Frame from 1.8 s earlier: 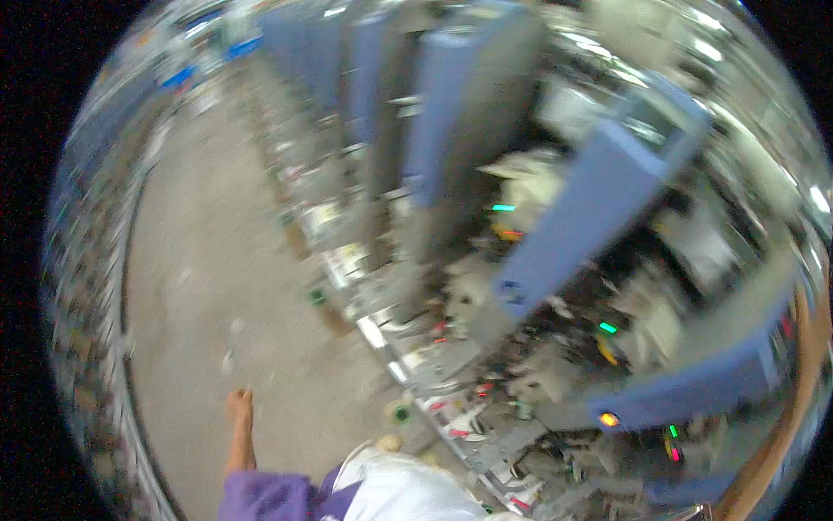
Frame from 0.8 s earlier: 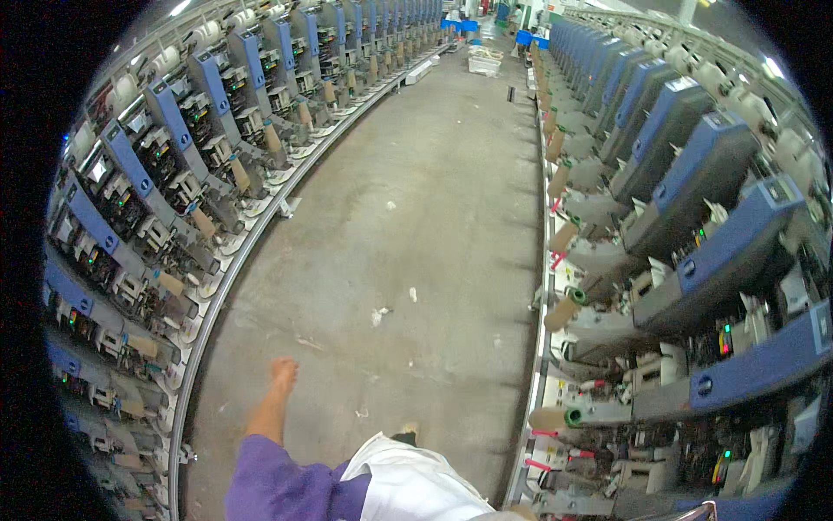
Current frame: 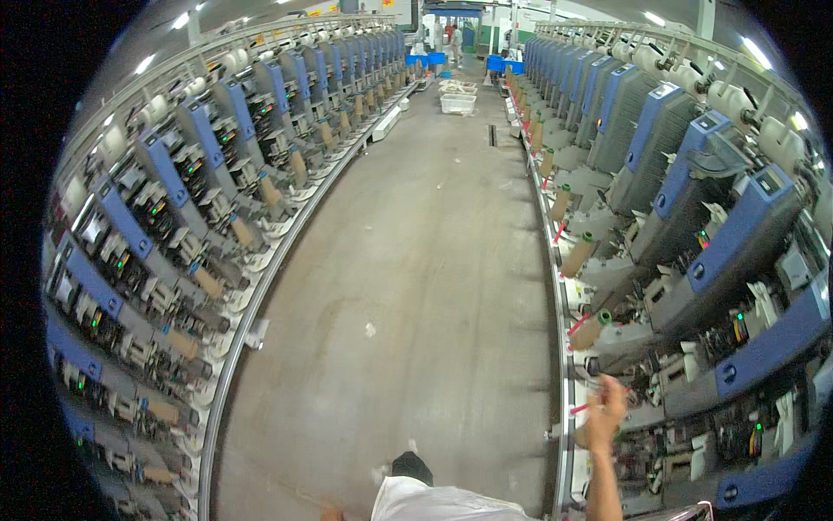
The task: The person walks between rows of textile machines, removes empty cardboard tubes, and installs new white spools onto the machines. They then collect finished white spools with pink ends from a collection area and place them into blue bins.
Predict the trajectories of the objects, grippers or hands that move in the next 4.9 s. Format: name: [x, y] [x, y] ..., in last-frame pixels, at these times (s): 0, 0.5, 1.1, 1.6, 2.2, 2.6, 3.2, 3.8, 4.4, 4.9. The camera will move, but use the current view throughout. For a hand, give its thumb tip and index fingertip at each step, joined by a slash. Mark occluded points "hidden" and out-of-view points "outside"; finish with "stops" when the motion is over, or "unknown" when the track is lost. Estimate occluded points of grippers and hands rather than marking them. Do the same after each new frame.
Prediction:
cardboard cone with green tip: [545, 163] [545, 163] [545, 163] [545, 163] [559, 128] [546, 123] [597, 151] [570, 127] [583, 113] [578, 104]
left hand: [338, 493]/[342, 496] [360, 322]/[360, 325] [391, 262]/[390, 264] [435, 149]/[434, 153] [512, 146]/[512, 154] [535, 121]/[545, 131] [588, 149]/[598, 151] [560, 125]/[572, 130] [573, 114]/[587, 117] [573, 107]/[587, 101]
right hand: [596, 397]/[603, 381] [499, 340]/[499, 332] [492, 195]/[493, 192] [538, 158]/[556, 163] [552, 129]/[561, 126] [551, 113]/[564, 124] [553, 136]/[558, 141] [583, 131]/[582, 133] [581, 115]/[582, 120] [581, 103]/[585, 102]

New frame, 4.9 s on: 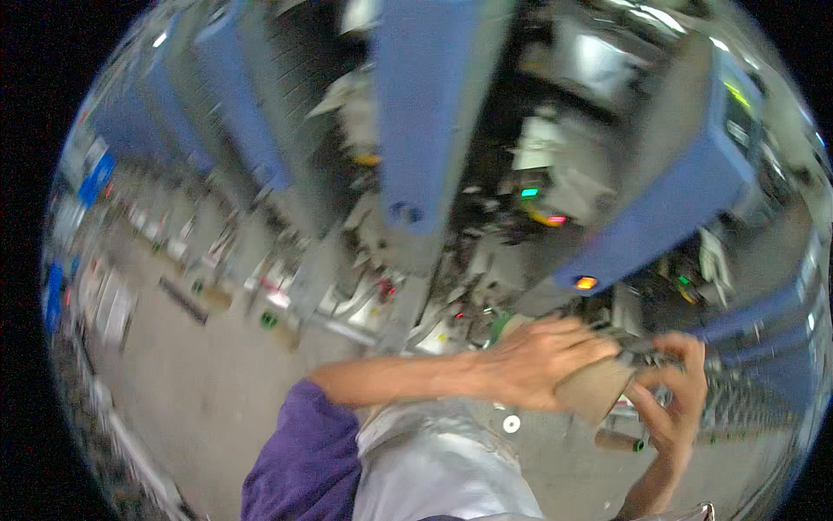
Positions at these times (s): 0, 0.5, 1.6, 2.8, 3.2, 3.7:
cardboard cone with green tip: [573, 370] outside outside outside outside hidden
black cradle lever: hidden hidden [721, 3] [730, 19] [724, 25] hidden
left hand: [570, 393]/[618, 346] [630, 3]/outside outside outside [676, 17]/outside [446, 329]/[442, 319]
right hand: [633, 393]/[648, 384] [750, 110]/[757, 93] unknown

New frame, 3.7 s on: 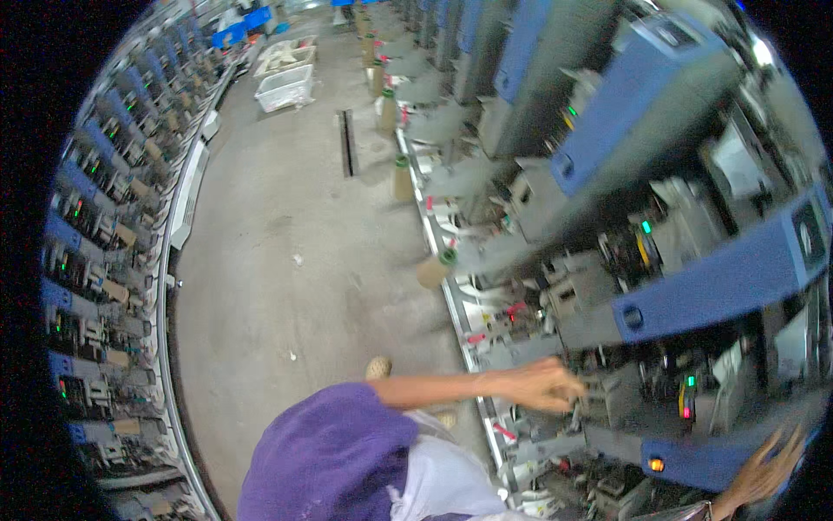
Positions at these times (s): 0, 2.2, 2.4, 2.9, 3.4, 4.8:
left hand: [566, 409]/[567, 398] [253, 237]/[251, 240] [265, 163]/[266, 166] [275, 97]/[275, 101] [263, 102]/[264, 103] [283, 93]/[283, 95]
right hand: [781, 432]/[801, 428] [346, 53]/[344, 49] [341, 54]/[339, 52] [328, 52]/[326, 50] [323, 40]/[323, 39] [330, 32]/[328, 31]

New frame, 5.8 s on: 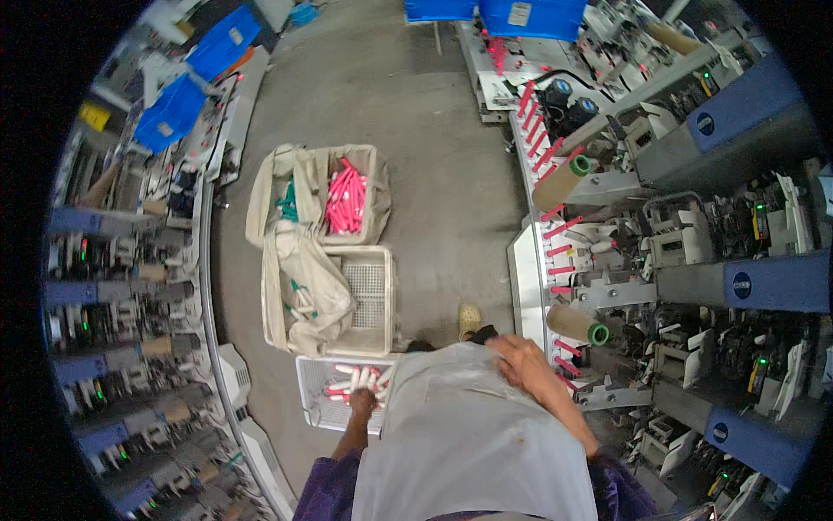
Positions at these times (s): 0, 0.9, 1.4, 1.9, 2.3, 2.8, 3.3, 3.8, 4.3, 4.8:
white yarn spool with pink ends: hidden outside outside outside [445, 8] [426, 21] outside outside outside outside
white yarn spool with pink ends: hidden hidden [437, 3] [437, 3] [437, 3] [427, 14] outside outside outside outside
left hand: [376, 396]/[373, 397] [338, 94]/[340, 96] [367, 46]/[367, 49] [435, 10]/[442, 12] [425, 27]/[434, 32] [428, 39]/[429, 45] [440, 2]/[447, 7] outside outside outside
right hand: [502, 361]/[492, 344] [470, 115]/[470, 116] [502, 15]/[499, 12] outside outside [440, 7]/[446, 7] [437, 6]/[443, 6] outside outside [489, 8]/[489, 13]

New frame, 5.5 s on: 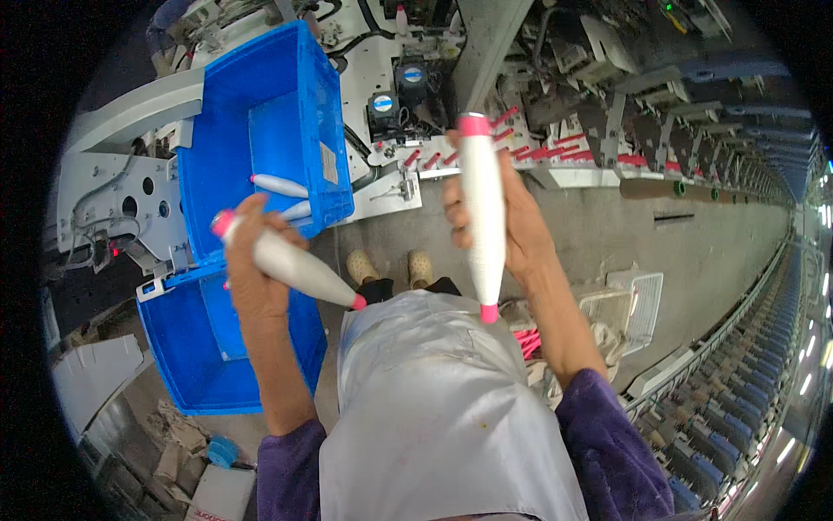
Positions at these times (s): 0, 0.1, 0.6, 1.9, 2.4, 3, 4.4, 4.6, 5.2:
white yarn spool with pink ends: [483, 215] [425, 251] [372, 194] [420, 145] [445, 73] hidden hidden hidden hidden
white yarn spool with pink ends: [290, 263] [385, 265] [351, 224] [308, 201] [333, 85] hidden hidden hidden hidden
pair of white spools with pink ends: [243, 278] [243, 278] [243, 278] [243, 278] [243, 278] [243, 278] [243, 278] [255, 308] [263, 290]
left hand: [256, 216]/[268, 202] [358, 223]/[359, 209] [292, 177]/[311, 176] [369, 149]/[364, 138] [403, 39]/[403, 49] unknown
right hand: [503, 154]/[443, 151] [409, 190]/[385, 191] [483, 226]/[490, 205] [466, 218]/[440, 220] [501, 266]/[501, 262] [477, 191]/[476, 194] [298, 247]/[293, 239] [300, 251]/[297, 243] [270, 225]/[273, 220]

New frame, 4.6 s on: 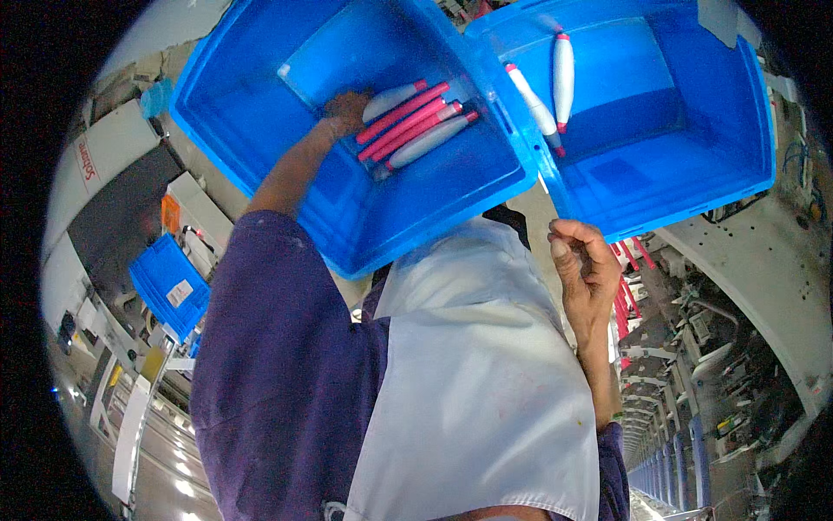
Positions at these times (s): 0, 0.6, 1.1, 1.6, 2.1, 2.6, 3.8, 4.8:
pair of white spools with pink ends: [401, 111] [440, 128] [436, 129] [423, 163] [737, 402] [747, 450] hidden hidden
left hand: [369, 130]/[371, 94] [406, 152]/[407, 133] [403, 162]/[406, 137] [380, 208]/[374, 176] [510, 307]/[521, 227] [574, 342]/[593, 280] unknown
right hand: [556, 246]/[559, 227] [581, 195]/[578, 178] [585, 128]/[579, 114] [597, 169]/[596, 152] [666, 296]/[694, 255] [722, 337]/[723, 318] [610, 283]/[607, 278] [556, 87]/[589, 82]

